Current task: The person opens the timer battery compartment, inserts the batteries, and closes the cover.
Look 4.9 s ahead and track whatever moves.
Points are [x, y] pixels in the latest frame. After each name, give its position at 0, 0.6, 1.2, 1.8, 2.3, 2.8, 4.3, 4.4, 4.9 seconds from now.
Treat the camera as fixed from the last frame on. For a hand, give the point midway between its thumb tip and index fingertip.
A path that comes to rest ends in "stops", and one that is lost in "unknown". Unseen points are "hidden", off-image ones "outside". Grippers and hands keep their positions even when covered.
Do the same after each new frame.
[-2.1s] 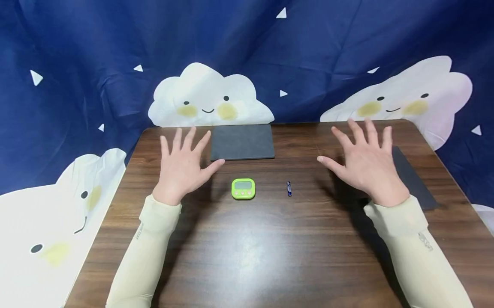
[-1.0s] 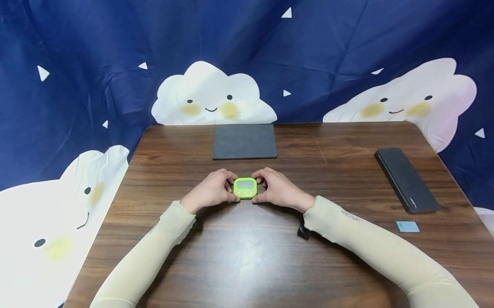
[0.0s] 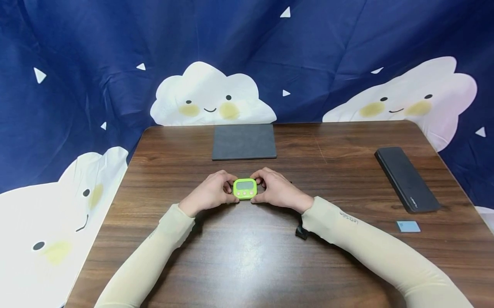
green digital timer: [245, 189] [247, 167] [246, 152] [247, 152] [247, 152] [247, 150] [247, 156] [247, 156] [247, 152]
left hand: [244, 191] [246, 169] [242, 154] [243, 154] [243, 152] [242, 152] [247, 157] stops
right hand: [257, 191] [259, 169] [260, 153] [261, 154] [261, 153] [261, 149] [264, 161] [263, 159] [259, 155]

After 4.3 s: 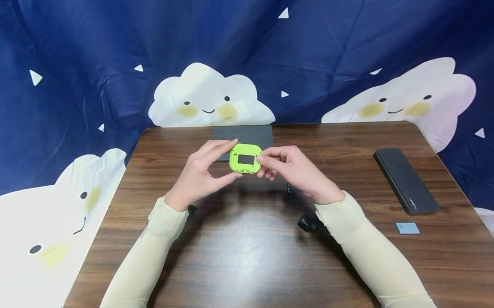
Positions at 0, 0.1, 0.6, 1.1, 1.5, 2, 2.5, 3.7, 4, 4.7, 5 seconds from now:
green digital timer: [245, 158] [245, 158] [245, 154] [245, 155] [243, 149] [242, 153] [242, 162] [245, 168] [246, 169] [247, 164] [245, 163]
green battery cover: hidden hidden hidden hidden hidden hidden hidden [255, 168] [256, 169] [259, 163] [266, 155]
left hand: [246, 159] [245, 159] [245, 156] [245, 156] [238, 150] [247, 156] [246, 163] [252, 171] [252, 172] [252, 166] [250, 164]
right hand: [262, 163] [262, 161] [258, 156] [258, 157] [261, 154] [256, 157] [256, 161] [257, 162] [257, 162] [262, 156] [269, 150]

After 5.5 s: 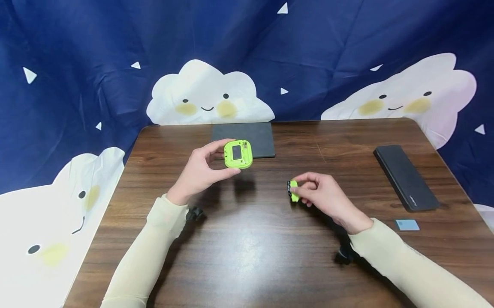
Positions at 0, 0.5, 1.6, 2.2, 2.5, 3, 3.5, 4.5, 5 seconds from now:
small blue battery: [289, 187] [289, 187] [289, 187] [289, 188] [288, 187] [256, 160] [248, 161] stops
green battery cover: [294, 191] [292, 213] stops
right hand: [296, 186] [294, 207] [296, 188] [294, 189] [294, 188] [263, 164] [255, 163] [258, 163] [258, 158]

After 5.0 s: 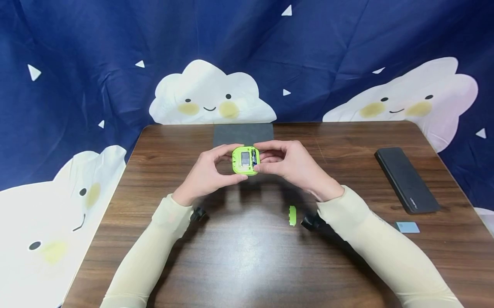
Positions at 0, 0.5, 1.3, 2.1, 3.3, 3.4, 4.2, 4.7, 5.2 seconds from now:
green battery cover: [293, 216] [293, 216] [293, 216] [293, 216] [293, 215] [293, 215] [293, 216] [290, 215] [284, 199]
right hand: [260, 159] [260, 157] [259, 158] [290, 185] [297, 217] [297, 217] [298, 219] [295, 216] [290, 199]

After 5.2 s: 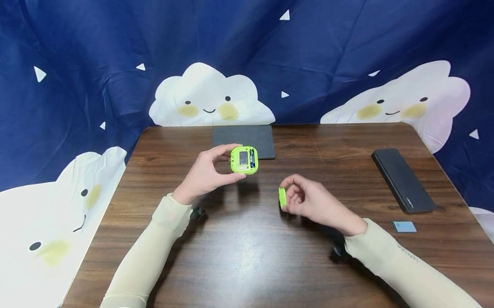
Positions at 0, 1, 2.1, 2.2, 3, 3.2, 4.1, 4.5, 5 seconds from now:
green battery cover: [283, 198] [260, 158] [258, 159] [257, 159] [258, 162] [258, 163] [260, 166] [259, 163] hidden
left hand: [249, 162] [252, 164] stops
right hand: [288, 199] [264, 159] [263, 160] [262, 161] [264, 156] [264, 156] [267, 159] [266, 159] [261, 170]

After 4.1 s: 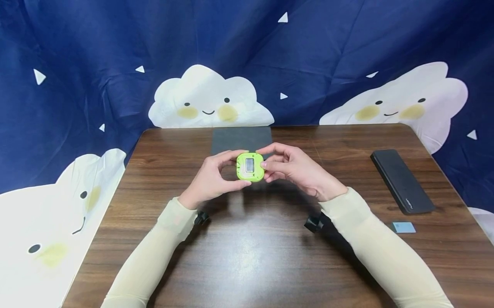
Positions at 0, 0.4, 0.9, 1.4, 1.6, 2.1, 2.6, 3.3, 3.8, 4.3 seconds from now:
green digital timer: [250, 167] [249, 165] [248, 164] [250, 165] [249, 165] [255, 157] [256, 160] [257, 163] [258, 166] [258, 176]
left hand: [256, 169] [254, 167] [254, 165] [256, 166] [255, 164] [255, 161] [254, 160] [257, 166] [258, 169] [259, 180]
right hand: [266, 160] [265, 160] [260, 171] [259, 174] [259, 172] [267, 161] [271, 154] [271, 164] [271, 168] [270, 179]

